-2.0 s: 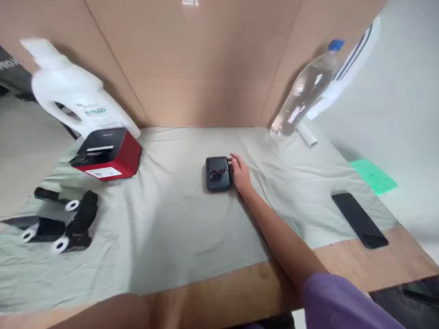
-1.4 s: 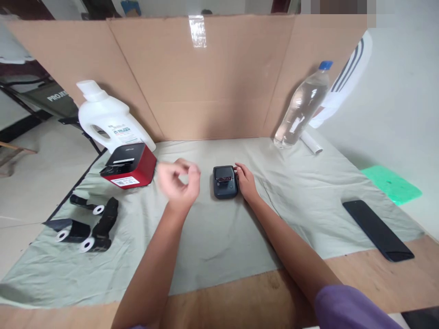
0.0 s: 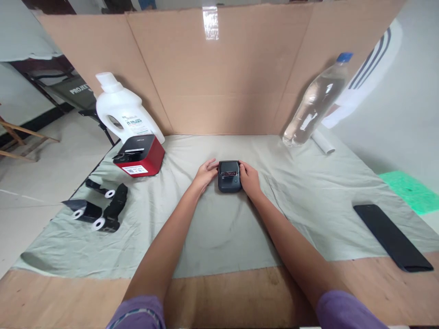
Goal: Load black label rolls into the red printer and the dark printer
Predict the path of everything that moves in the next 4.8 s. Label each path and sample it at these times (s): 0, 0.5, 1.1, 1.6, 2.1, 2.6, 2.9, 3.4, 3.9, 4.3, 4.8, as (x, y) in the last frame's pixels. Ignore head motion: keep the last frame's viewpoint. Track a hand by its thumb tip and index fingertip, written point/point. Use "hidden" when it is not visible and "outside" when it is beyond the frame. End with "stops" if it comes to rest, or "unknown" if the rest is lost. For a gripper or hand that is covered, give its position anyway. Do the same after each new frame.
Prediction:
nearly empty black label roll: hidden hidden hidden hidden hidden (139, 187) (141, 198) (142, 194) stops
black label roll with long tail: (107, 223) (107, 223) (107, 223) (107, 223) (107, 223) (107, 223) (107, 223) (112, 183) (213, 161) (225, 164) (221, 162)
left hand: (219, 171)/(216, 158) (217, 172)/(216, 159) (216, 172)/(215, 157) (219, 168)/(219, 155) (216, 162)/(218, 153) (212, 162)/(217, 154) (215, 163)/(217, 153) (219, 165)/(219, 155) (205, 158)/(210, 155) (217, 166)/(219, 157) (219, 166)/(215, 157)
right hand: (241, 165)/(234, 161) (241, 165)/(237, 161) (242, 168)/(238, 161) (237, 166)/(233, 162) (234, 165)/(232, 159) (136, 187)/(134, 182) (130, 198)/(123, 186) (102, 186)/(110, 178) (210, 159)/(218, 159) (222, 160)/(224, 159) (223, 155)/(219, 148)

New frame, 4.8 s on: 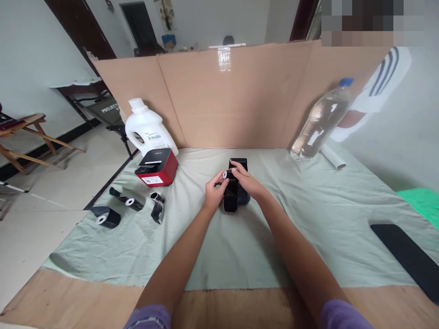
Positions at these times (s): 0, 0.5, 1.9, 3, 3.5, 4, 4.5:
dark portable printer: (241, 192) (241, 192) (238, 188) (268, 172) (322, 173) stops
left hand: (229, 179)/(225, 170) (230, 177)/(226, 168) (234, 202)/(242, 197) (257, 187)/(264, 165) (306, 181)/(309, 164) (310, 182)/(307, 163) (308, 182)/(308, 167)
right hand: (233, 169)/(229, 162) (236, 178)/(230, 171) (245, 179)/(241, 176) unknown

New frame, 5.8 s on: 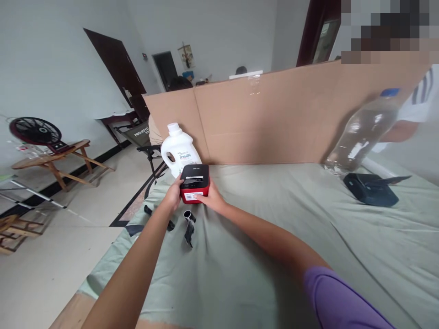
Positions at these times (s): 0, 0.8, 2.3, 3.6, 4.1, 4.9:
red printer with black lid: (195, 184) (274, 201) stops
black label roll with short tail: hidden hidden (272, 189) (273, 193) (221, 190) (185, 200)
left hand: (185, 181)/(186, 171) (256, 204)/(252, 186) (256, 200)/(259, 190) (270, 199)/(271, 195) (226, 194)/(221, 191) (187, 203)/(180, 199)
right hand: (196, 195)/(205, 172) (277, 219)/(288, 192) (278, 221)/(288, 191) stops

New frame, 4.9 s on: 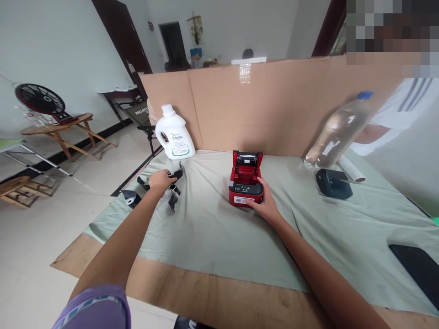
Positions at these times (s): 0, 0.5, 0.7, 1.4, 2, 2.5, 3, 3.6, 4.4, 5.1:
small black label roll: (155, 193) (155, 193) (155, 193) (153, 193) (149, 195) (140, 198) (218, 173) (239, 165) (246, 177) (245, 179)
left hand: (176, 178)/(170, 175) (142, 190)/(140, 187) (146, 193)/(142, 191) (161, 192)/(150, 191) (149, 198)/(150, 193) (130, 180)/(143, 195) (207, 150)/(215, 170) (235, 166)/(231, 159) (246, 199)/(237, 175) (245, 200)/(244, 179)
right hand: (246, 199)/(256, 177) (245, 199)/(256, 177) (246, 199)/(256, 177) (246, 199)/(256, 177) (246, 199)/(256, 177) (246, 199)/(256, 177) (239, 178)/(234, 180) (239, 169)/(236, 164) (246, 177)/(241, 172) (253, 164)/(256, 168)

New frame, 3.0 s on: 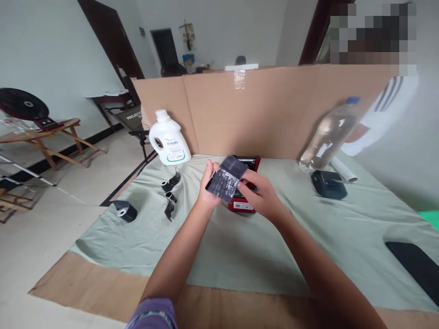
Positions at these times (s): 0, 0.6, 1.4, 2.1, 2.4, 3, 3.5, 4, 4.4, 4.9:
small black label roll: (218, 181) (239, 171) (245, 182) (244, 184) hidden hidden hidden hidden hidden hidden
black label roll with short tail: (167, 186) (167, 186) (167, 186) (167, 186) (167, 186) (169, 185) (159, 195) (150, 213) stops
left hand: (206, 157)/(215, 177) (235, 173)/(230, 165) (247, 206)/(236, 181) (246, 206)/(243, 185) (246, 206)/(250, 192) (176, 179)/(175, 175) (161, 198)/(158, 192) (195, 187)/(192, 179) (238, 182)/(238, 180) (226, 193)/(226, 184)
right hand: (240, 185)/(235, 188) (238, 175)/(236, 170) (245, 182)/(240, 177) (252, 169)/(255, 173) (258, 162)/(260, 165) (259, 184)/(259, 174) stops

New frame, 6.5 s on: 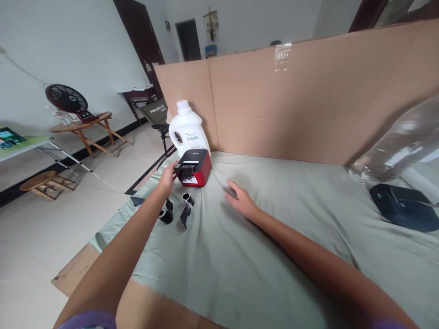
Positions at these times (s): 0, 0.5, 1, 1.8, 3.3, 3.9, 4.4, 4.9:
dark portable printer: (405, 207) (405, 207) (406, 210) (278, 213) (282, 215) stops
left hand: (178, 163)/(180, 163) (292, 235)/(296, 219) outside/(335, 287) outside/(328, 291) (265, 210)/(270, 205) (251, 220)/(268, 206) stops
right hand: (225, 194)/(224, 178) outside/(438, 206) (381, 199)/(398, 192) (271, 207)/(279, 199) (297, 196)/(282, 193) (302, 196)/(291, 189) stops

